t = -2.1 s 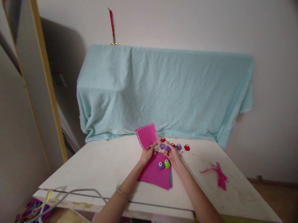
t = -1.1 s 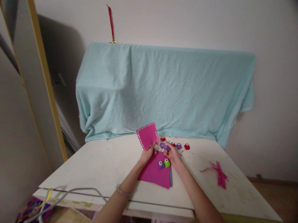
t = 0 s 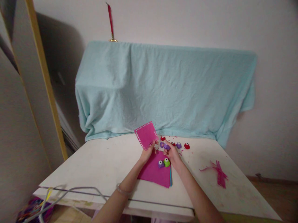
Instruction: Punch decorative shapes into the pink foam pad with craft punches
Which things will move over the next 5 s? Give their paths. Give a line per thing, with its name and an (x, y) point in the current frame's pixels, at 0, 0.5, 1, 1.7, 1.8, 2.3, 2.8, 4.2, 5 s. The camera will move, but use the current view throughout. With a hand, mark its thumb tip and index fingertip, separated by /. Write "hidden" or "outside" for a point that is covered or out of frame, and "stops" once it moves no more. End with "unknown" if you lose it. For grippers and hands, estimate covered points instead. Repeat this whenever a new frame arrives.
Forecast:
pink foam pad with punched border: (146, 134) (146, 134) (146, 134) (145, 136) (145, 136) (151, 137) (158, 138) (160, 134) (157, 133)
purple craft punch: (167, 147) (167, 147) (167, 147) (167, 148) (167, 147) (169, 141) (170, 140) (172, 139) (166, 141)
left hand: (154, 141)/(158, 144) (155, 141)/(158, 144) (155, 141)/(158, 144) (155, 141)/(158, 145) (156, 141)/(158, 145) (159, 146)/(161, 151) (160, 152)/(161, 157) (157, 142)/(158, 146) (152, 139)/(154, 141)
right hand: (166, 141)/(165, 145) (166, 141)/(165, 145) (166, 141)/(165, 145) (166, 141)/(165, 146) (166, 141)/(165, 145) (171, 138)/(169, 139) (172, 138)/(172, 139) (173, 138)/(173, 138) (165, 142)/(164, 139)

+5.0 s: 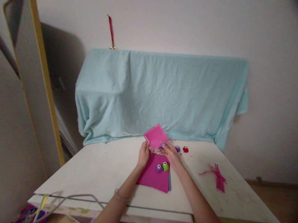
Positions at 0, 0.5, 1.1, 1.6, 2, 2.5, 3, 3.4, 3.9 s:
pink foam pad with punched border: (156, 137) (158, 139) (153, 137) (153, 136) (154, 137) (154, 137) (159, 139) (159, 139) (162, 141)
left hand: (151, 143)/(153, 145) (157, 145)/(158, 149) (156, 146)/(158, 154) (155, 146)/(156, 154) (156, 146)/(156, 154) (156, 146)/(156, 155) (158, 148)/(157, 157) (158, 148)/(157, 158) (158, 150)/(159, 154)

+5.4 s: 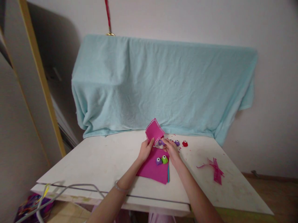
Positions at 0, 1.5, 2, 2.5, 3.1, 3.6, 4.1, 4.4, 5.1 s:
right hand: (163, 139)/(162, 140) (171, 136)/(167, 142) (168, 137)/(165, 143) (168, 137)/(165, 142) (170, 137)/(167, 142) (169, 138)/(166, 143) (166, 139)/(165, 142) (163, 142)/(164, 142) (161, 145)/(161, 142)

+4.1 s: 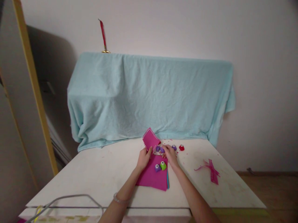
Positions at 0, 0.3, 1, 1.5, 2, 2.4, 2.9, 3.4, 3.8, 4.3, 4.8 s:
left hand: (152, 147)/(151, 155) (152, 147)/(151, 155) (150, 146)/(152, 156) (150, 146)/(154, 155) (147, 144)/(148, 146) (147, 144)/(148, 146) (148, 144)/(148, 146) (147, 144)/(148, 145) (144, 143)/(147, 147) (146, 144)/(148, 144) (146, 144)/(147, 145)
right hand: (163, 145)/(162, 148) (160, 148)/(161, 148) (158, 152)/(159, 148) (162, 145)/(160, 147) stops

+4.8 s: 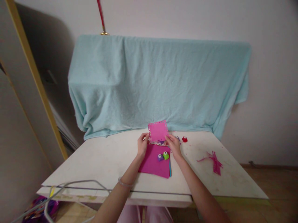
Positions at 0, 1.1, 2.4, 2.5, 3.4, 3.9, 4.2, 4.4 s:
right hand: (166, 137)/(165, 138) (166, 136)/(165, 138) (167, 138)/(167, 136) (167, 139)/(167, 135) (168, 143)/(167, 137) stops

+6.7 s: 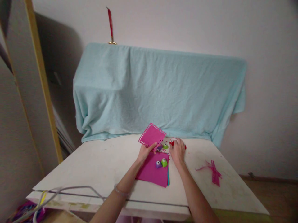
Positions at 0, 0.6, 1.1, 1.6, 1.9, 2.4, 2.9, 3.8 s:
pink foam pad with punched border: (152, 136) (150, 135) (150, 136) (151, 136) (152, 136) (156, 138) (156, 139) (158, 141)
red craft punch: (172, 144) (161, 142) (162, 142) (161, 142) (161, 142) (162, 143) (162, 143) hidden
right hand: (172, 144)/(173, 141) (161, 145)/(162, 141) (162, 144)/(162, 141) (162, 144)/(162, 141) (161, 145)/(162, 140) (160, 145)/(161, 141) (161, 145)/(162, 142) (164, 142)/(163, 143)

